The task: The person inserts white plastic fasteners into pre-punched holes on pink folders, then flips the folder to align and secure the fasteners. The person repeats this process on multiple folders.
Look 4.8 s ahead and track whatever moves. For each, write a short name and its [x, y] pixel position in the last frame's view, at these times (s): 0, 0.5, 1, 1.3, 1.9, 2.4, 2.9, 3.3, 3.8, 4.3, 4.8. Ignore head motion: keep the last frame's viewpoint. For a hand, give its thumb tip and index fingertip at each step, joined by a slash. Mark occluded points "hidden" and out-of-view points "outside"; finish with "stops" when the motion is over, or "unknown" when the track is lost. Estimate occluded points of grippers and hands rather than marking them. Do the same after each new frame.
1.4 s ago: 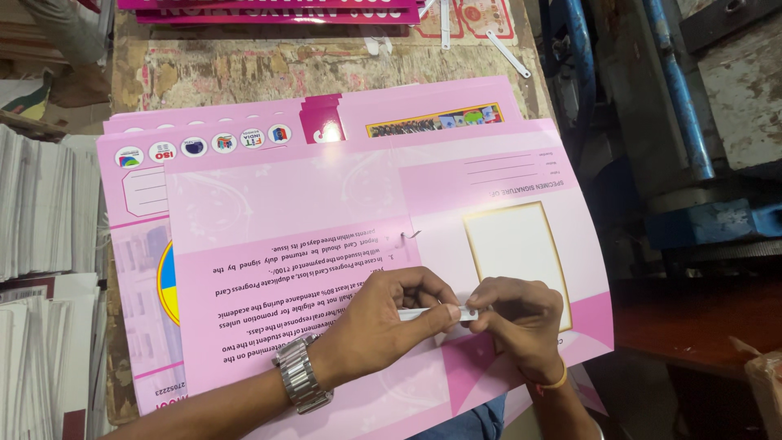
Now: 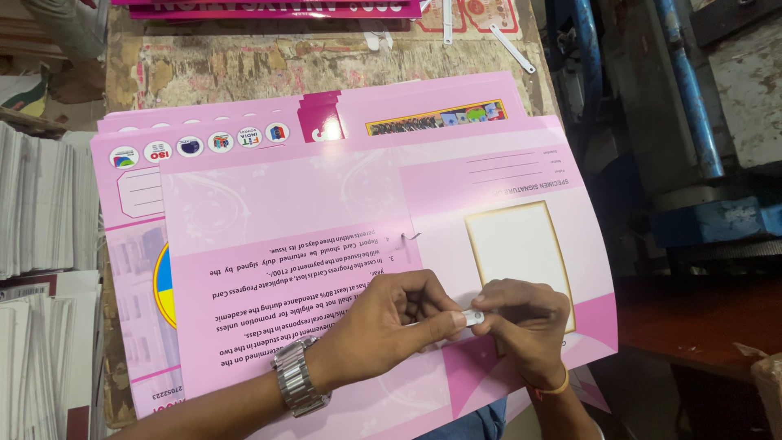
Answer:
white plastic fastener strip: [445, 321] [445, 324] [445, 326] [441, 305] [447, 292] [450, 293] [458, 292] [442, 309] [442, 333] [436, 344] [426, 290]
left hand: [458, 322]/[447, 325] [458, 325]/[447, 321] [457, 315]/[458, 306] [437, 289]/[444, 257] [436, 275]/[439, 248] [433, 270]/[446, 246] [441, 280]/[452, 260] [441, 291]/[442, 285] [450, 318]/[451, 313] [448, 341]/[443, 339] [439, 281]/[444, 276]
right hand: [474, 320]/[481, 300] [462, 328]/[464, 305] [470, 316]/[478, 279] [491, 309]/[495, 280] [460, 320]/[464, 308] [459, 321]/[457, 309] [458, 319]/[471, 307] [464, 316]/[474, 300] [464, 313]/[474, 271] [490, 271]/[491, 249] [486, 302]/[489, 281]

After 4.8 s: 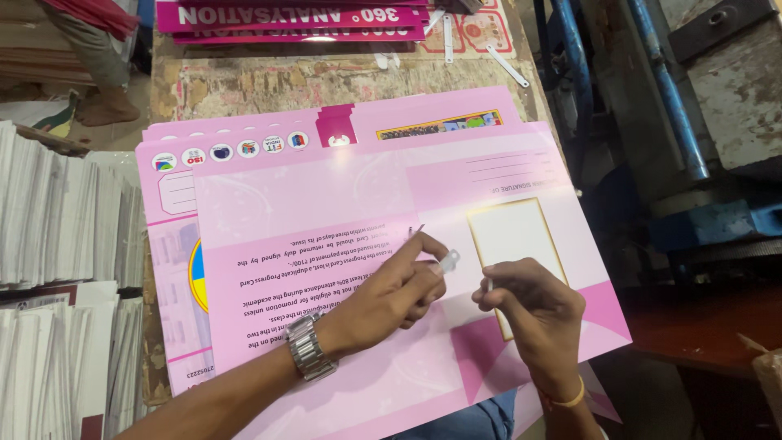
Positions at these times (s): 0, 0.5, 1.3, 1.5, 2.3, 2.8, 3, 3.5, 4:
white plastic fastener strip: [430, 279] [434, 287] [429, 292] [429, 293] [427, 296] [434, 305] stops
left hand: [442, 269]/[447, 266] [443, 274]/[438, 296] [437, 281]/[440, 289] [441, 282]/[445, 291] [449, 293]/[444, 298] [436, 301]/[431, 329] [437, 307]/[429, 334] [441, 307]/[437, 329] [444, 306]/[442, 293]
right hand: [486, 290]/[488, 271] [491, 280]/[481, 276] [478, 279]/[473, 276] [471, 285]/[473, 274] [454, 311]/[459, 291] [465, 309]/[470, 283] [461, 312]/[465, 288] [455, 317]/[456, 295] [441, 322]/[441, 289]

